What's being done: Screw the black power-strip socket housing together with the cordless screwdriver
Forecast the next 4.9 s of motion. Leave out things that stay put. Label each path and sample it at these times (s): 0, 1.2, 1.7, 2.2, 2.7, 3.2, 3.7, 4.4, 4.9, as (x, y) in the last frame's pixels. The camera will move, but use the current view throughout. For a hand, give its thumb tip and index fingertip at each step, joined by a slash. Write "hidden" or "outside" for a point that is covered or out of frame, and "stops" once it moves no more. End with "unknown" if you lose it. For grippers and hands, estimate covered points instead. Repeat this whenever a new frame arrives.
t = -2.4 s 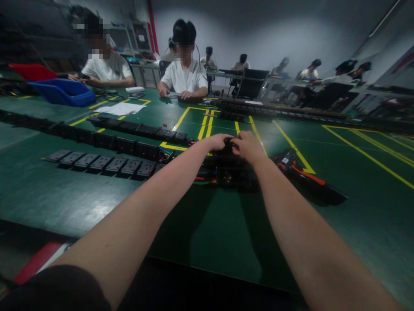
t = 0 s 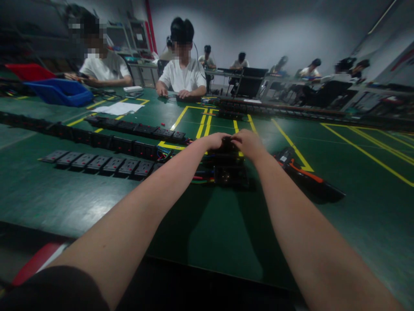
black and orange cordless screwdriver: (302, 175) (302, 175) (302, 175) (302, 175) (302, 175) (302, 175) (301, 163) (300, 143) (304, 146)
right hand: (233, 141)/(229, 140) (231, 145)/(228, 146) (231, 145)/(230, 146) (231, 145)/(230, 146) (231, 144)/(230, 146) (252, 134)/(252, 135) unknown

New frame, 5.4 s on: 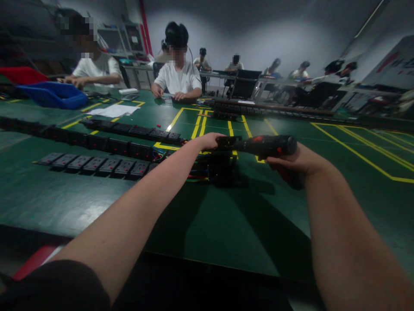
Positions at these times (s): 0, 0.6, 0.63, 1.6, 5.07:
black and orange cordless screwdriver: (281, 146) (269, 149) (269, 149) hidden (254, 156)

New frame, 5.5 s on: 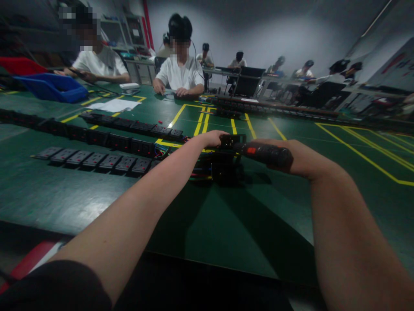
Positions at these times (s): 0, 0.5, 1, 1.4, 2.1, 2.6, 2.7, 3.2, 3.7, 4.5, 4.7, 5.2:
black and orange cordless screwdriver: (268, 155) (273, 152) (273, 152) (277, 150) (274, 158) (269, 155) (288, 164) stops
left hand: (218, 147)/(231, 136) (218, 147)/(231, 136) (219, 148)/(231, 136) (218, 148)/(230, 136) (218, 148)/(232, 137) (219, 147)/(232, 138) (220, 147)/(232, 139) (226, 149)/(230, 140) (225, 148)/(229, 141) stops
right hand: (262, 163)/(248, 147) (267, 163)/(254, 143) (267, 163)/(253, 141) (269, 161)/(257, 140) (276, 163)/(270, 142) (259, 146)/(253, 138) (246, 139)/(239, 138) (228, 143)/(227, 143) stops

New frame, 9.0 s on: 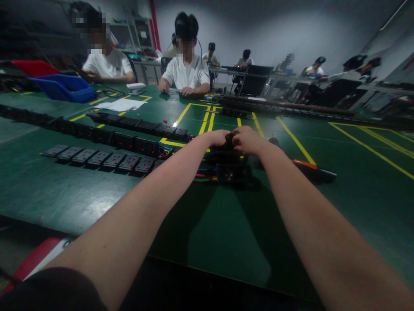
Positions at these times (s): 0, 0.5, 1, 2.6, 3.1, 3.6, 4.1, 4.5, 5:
right hand: (236, 147)/(232, 148) (235, 147)/(232, 146) (235, 144)/(231, 146) (231, 145)/(232, 143) (234, 145)/(231, 146) (235, 145)/(230, 145) (235, 146)/(229, 145) (238, 146)/(232, 147) (241, 145)/(239, 130)

